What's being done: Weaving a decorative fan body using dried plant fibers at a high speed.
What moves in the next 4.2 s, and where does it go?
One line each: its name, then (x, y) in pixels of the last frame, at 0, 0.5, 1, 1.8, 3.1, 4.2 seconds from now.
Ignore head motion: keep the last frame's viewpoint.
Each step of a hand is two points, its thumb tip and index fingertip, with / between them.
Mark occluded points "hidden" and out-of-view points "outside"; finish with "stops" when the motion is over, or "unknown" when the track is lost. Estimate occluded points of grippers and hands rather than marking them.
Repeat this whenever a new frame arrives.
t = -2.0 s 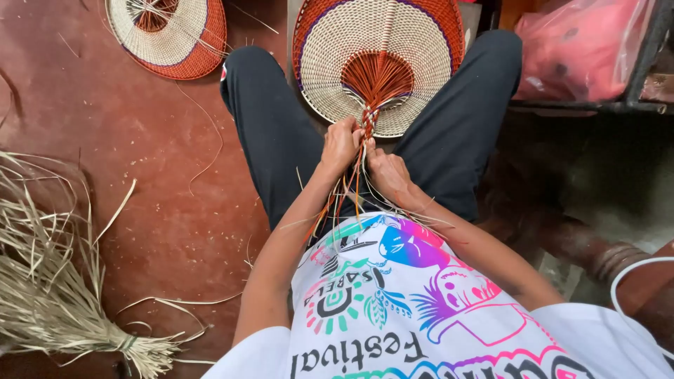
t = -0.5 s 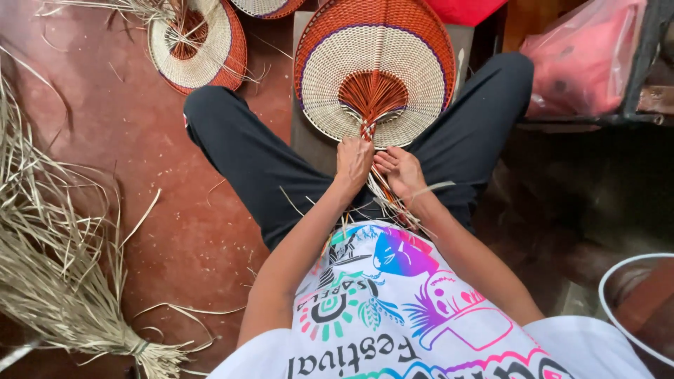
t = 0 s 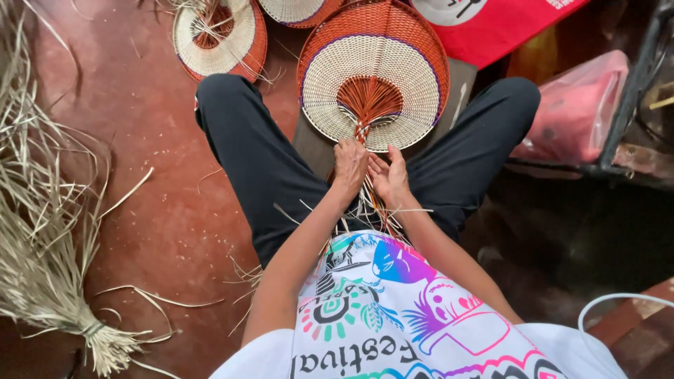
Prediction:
orange and cream woven fan with loose fiber ends: (373, 79) (367, 53) (340, 9) outside outside outside
left hand: (363, 149)/(355, 149) (342, 131)/(342, 134) (313, 101)/(308, 102) outside (85, 54)/(120, 50) outside
right hand: (392, 143)/(387, 153) (385, 125)/(378, 136) (345, 95)/(335, 107) outside (137, 82)/outside (196, 112)/(144, 84)

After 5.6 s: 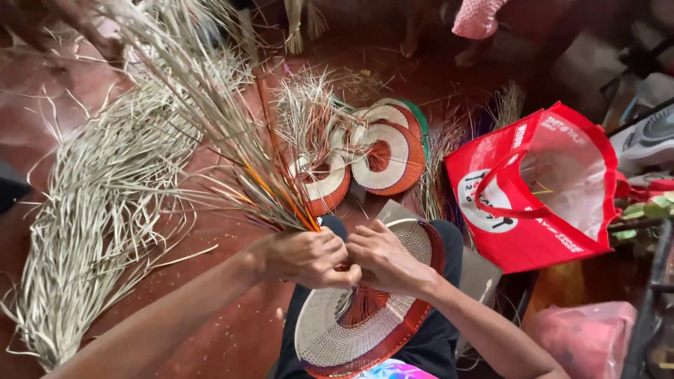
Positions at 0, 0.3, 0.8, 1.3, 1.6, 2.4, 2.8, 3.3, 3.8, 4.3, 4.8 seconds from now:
orange and cream woven fan with loose fiber ends: (369, 303) (368, 299) (357, 294) (357, 297) (354, 298) (344, 294) stops
left hand: (339, 268)/(351, 264) (337, 266)/(343, 259) (327, 251)/(331, 243) (340, 274)/(314, 271) (332, 259)/(319, 273) (311, 236)/(315, 229) (342, 235)/(320, 253) (342, 241)/(343, 236) (350, 232)/(340, 248) (343, 242)/(346, 228) (346, 237)/(322, 254)
right hand: (343, 275)/(357, 260) (343, 265)/(350, 260) (327, 242)/(340, 249) (313, 249)/(327, 253) (309, 254)/(323, 254) (311, 247)/(315, 226) (339, 228)/(338, 218) (393, 288)/(396, 292) (402, 282)/(396, 268) (342, 229)/(347, 225) (382, 185)/(385, 188)

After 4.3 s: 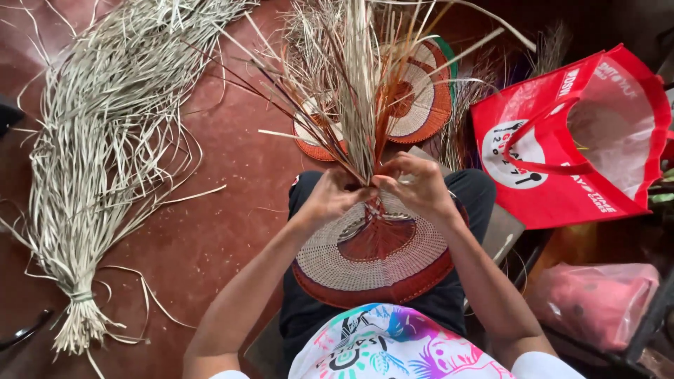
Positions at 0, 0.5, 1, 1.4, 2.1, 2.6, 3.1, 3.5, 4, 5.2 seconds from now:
orange and cream woven fan with loose fiber ends: (375, 247) (375, 248) (373, 250) (373, 248) (373, 246) (374, 248) (387, 255) (392, 256) (384, 251) (396, 249)
left hand: (378, 196)/(379, 181) (381, 191)/(353, 208) (385, 188)/(356, 206) (381, 190)/(346, 208) (377, 188)/(357, 204) (383, 190)/(358, 208) (392, 219)/(378, 221) (390, 213)/(374, 217) (381, 204)/(355, 216) (354, 184)/(367, 182)
right hand: (375, 182)/(380, 178) (423, 135)/(426, 138) (385, 160)/(383, 150) (383, 158)/(384, 162) (440, 130)/(404, 164) (384, 167)/(381, 166) (394, 186)/(398, 194) (386, 171)/(381, 166) (379, 185)/(384, 178) (367, 158)/(354, 172)

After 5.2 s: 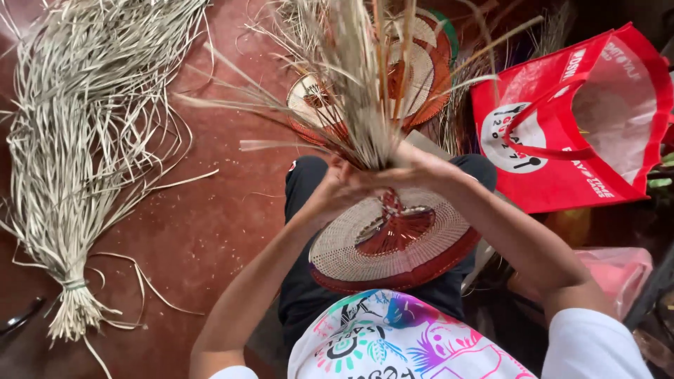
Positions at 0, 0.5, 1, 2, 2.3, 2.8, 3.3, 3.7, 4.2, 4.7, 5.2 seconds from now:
orange and cream woven fan with loose fiber ends: (395, 238) (381, 234) (377, 223) (381, 220) (381, 221) (374, 219) (380, 223) (379, 222) (381, 221) (395, 227) (409, 221)
left hand: (353, 171)/(366, 168) (346, 190)/(338, 196) (326, 180)/(320, 198) (319, 185)/(325, 192) (322, 190)/(322, 197) (363, 209)/(363, 216) (340, 177)/(331, 171) (312, 155)/(304, 157) (339, 189)/(334, 178) (355, 204)/(357, 199) (372, 220)/(371, 194)
right hand: (367, 144)/(352, 159) (304, 148)/(322, 150) (338, 205)/(342, 185) (334, 195)/(343, 185) (330, 191)/(341, 184) (326, 193)/(325, 191) (330, 190)/(334, 196) (330, 189)/(335, 192) (335, 188)/(339, 192) (378, 166)/(383, 176) (380, 122)/(391, 125)

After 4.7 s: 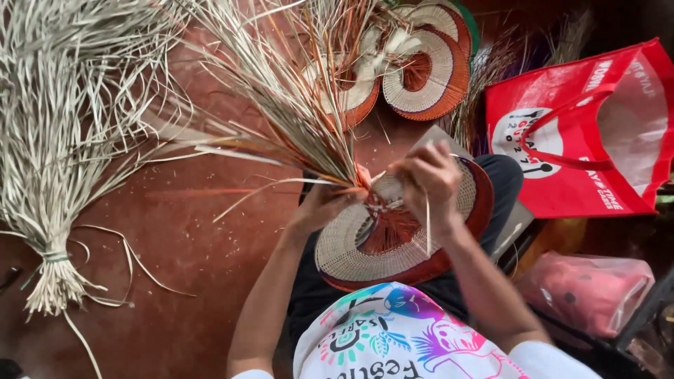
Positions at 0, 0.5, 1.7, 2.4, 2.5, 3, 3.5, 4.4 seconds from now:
orange and cream woven fan with loose fiber ends: (402, 226) (416, 221) (413, 231) (403, 231) (406, 229) (404, 224) (372, 153) (337, 205)
left hand: (363, 200)/(365, 195) (379, 219)/(380, 191) (383, 195)/(383, 200) (396, 178)/(380, 175) (399, 178)/(384, 176) (386, 165)/(366, 173) (287, 131)/(291, 152) (329, 125)/(326, 154)
right hand: (388, 162)/(392, 173) (392, 116)/(404, 121) (414, 195)/(389, 169) (348, 129)/(360, 143) (347, 117)/(362, 136) (336, 120)/(354, 143) (458, 123)/(449, 122) (397, 239)/(391, 205)

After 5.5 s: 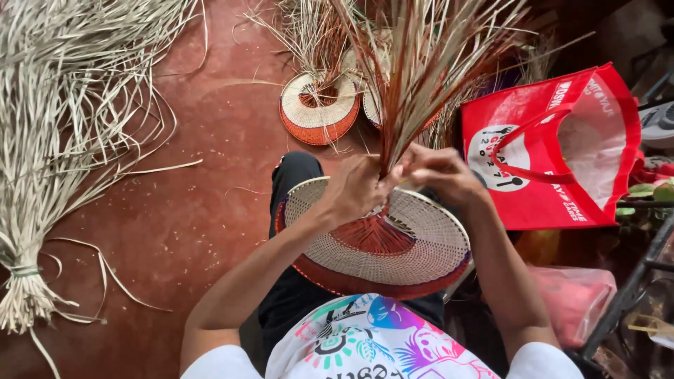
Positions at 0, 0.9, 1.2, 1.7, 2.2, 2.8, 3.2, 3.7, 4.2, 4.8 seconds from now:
orange and cream woven fan with loose fiber ends: (373, 238) (386, 244) (396, 244) (409, 247) (410, 242) (413, 234) (433, 260) (409, 229) (376, 224) (370, 225)
left hand: (406, 167)/(378, 189) (417, 207)/(402, 197) (437, 191)/(412, 196) (443, 200)/(416, 203) (438, 198)/(426, 185) (441, 171)/(434, 169) (469, 220)/(462, 217) (437, 164)/(424, 163) (396, 155)/(379, 158) (381, 154)/(374, 162)
right hand: (412, 179)/(417, 186) (461, 154)/(457, 159) (475, 149)/(475, 164) (482, 156)/(478, 167) (500, 156)/(492, 172) (493, 205)/(500, 204) (436, 170)/(429, 175) (478, 194)/(468, 177) (444, 169)/(445, 177) (366, 169)/(365, 159)

